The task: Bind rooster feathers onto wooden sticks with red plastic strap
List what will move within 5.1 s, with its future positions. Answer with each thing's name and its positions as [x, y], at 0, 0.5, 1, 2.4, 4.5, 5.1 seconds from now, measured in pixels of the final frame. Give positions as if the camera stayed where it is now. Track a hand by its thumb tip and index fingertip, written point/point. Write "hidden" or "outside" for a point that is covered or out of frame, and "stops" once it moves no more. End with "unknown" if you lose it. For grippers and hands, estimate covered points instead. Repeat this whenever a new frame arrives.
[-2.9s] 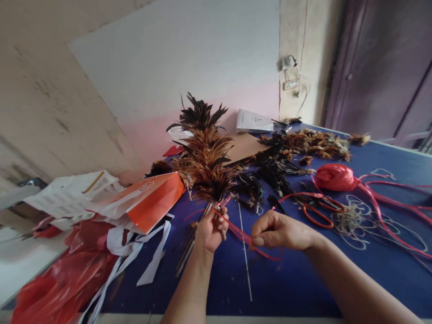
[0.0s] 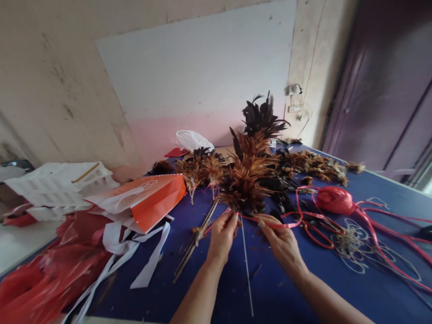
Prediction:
rooster feather duster: [251, 162] [260, 161] [268, 160] [272, 154] [274, 148] [269, 164]
length of red plastic strap: [269, 222] [255, 206] [273, 175] [243, 229] [213, 245] [223, 249]
right hand: [258, 222]/[253, 222] [232, 217]/[238, 232] [232, 181]/[227, 197] [244, 220]/[247, 231] unknown

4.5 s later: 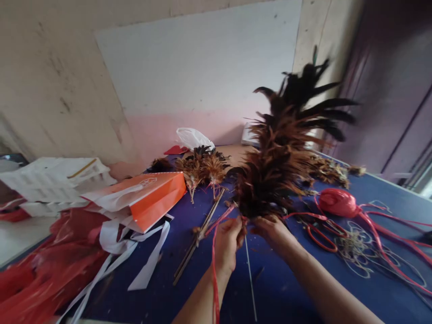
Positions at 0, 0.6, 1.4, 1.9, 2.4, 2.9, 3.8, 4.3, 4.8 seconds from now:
rooster feather duster: [280, 148] [274, 164] [271, 166] [257, 155] [291, 183] [305, 214] [287, 156] [288, 180] [329, 191]
length of red plastic strap: [215, 248] [226, 251] [250, 273] [269, 273] [279, 276] [260, 173] [241, 219] [255, 251] [256, 228]
left hand: [243, 216]/[244, 231] [240, 218]/[243, 216] [232, 217]/[234, 211] [236, 215]/[239, 215] [245, 228]/[251, 225] [248, 226]/[247, 242] [243, 223]/[244, 228] [246, 224]/[253, 229] [259, 234]/[263, 235]

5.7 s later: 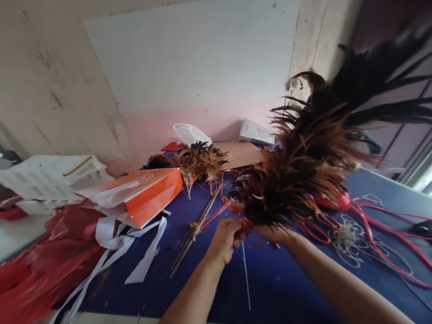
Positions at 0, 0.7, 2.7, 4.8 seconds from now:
rooster feather duster: [312, 144] [297, 168] [239, 150] [192, 133]
length of red plastic strap: [244, 222] [232, 208] [281, 224] [288, 233]
left hand: [244, 219]/[247, 231] [245, 227]/[251, 231] [237, 210]/[238, 212] [226, 210]/[229, 211]

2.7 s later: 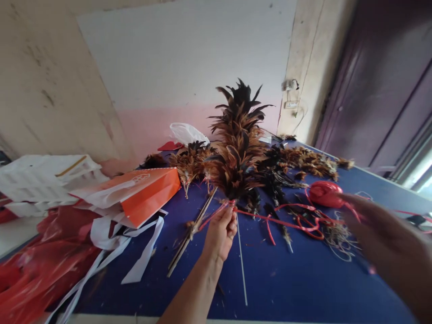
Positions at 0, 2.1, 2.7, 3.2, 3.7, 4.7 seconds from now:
rooster feather duster: [236, 148] [189, 132] [235, 144] [252, 146] [244, 151] [227, 163]
length of red plastic strap: [277, 221] [283, 230] [275, 213] [275, 210] [274, 212] [269, 240]
left hand: [234, 208]/[235, 210] [224, 209]/[226, 209] [239, 216]/[243, 219] [238, 213]/[242, 213] [237, 212]/[234, 214] [247, 224]/[243, 228]

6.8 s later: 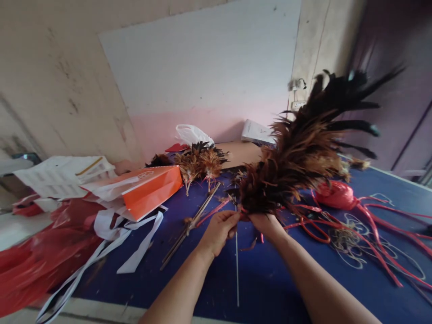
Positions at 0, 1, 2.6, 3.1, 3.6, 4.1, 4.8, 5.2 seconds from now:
rooster feather duster: [300, 151] [237, 141] [268, 155] [277, 156] [279, 154] [250, 148] stops
length of red plastic strap: [262, 236] [256, 234] [234, 209] [233, 207] [231, 207] [231, 207] [230, 212] [231, 208]
left hand: [241, 213]/[245, 220] [224, 203]/[228, 207] [228, 208]/[228, 199] [231, 209]/[228, 196] [229, 206]/[230, 209] [221, 201]/[224, 208] [222, 202]/[222, 209] [221, 201]/[223, 213]
right hand: [245, 210]/[242, 214] [239, 204]/[238, 206] [234, 212]/[230, 215] [232, 208]/[236, 219] [230, 211]/[233, 220] [236, 208]/[234, 210] [233, 215]/[233, 222] [238, 211]/[240, 220]

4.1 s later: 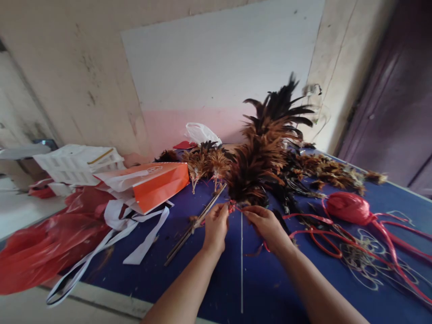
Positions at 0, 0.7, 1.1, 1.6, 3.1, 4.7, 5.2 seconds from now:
rooster feather duster: [263, 151] [265, 152] [263, 150] [256, 143] [238, 150] [299, 153] [318, 158]
length of red plastic strap: [239, 209] [237, 214] [239, 211] [241, 211] [243, 205] [246, 219] [249, 221]
left hand: [230, 202]/[231, 210] [231, 203]/[230, 210] [230, 202]/[230, 215] [232, 205]/[232, 213] [225, 202]/[225, 210] [243, 216]/[239, 222] [247, 219]/[244, 227]
right hand: [244, 210]/[242, 213] [241, 218]/[240, 225] [246, 214]/[247, 223] [249, 216]/[247, 221] [254, 204]/[259, 212] [252, 218]/[243, 213] unknown

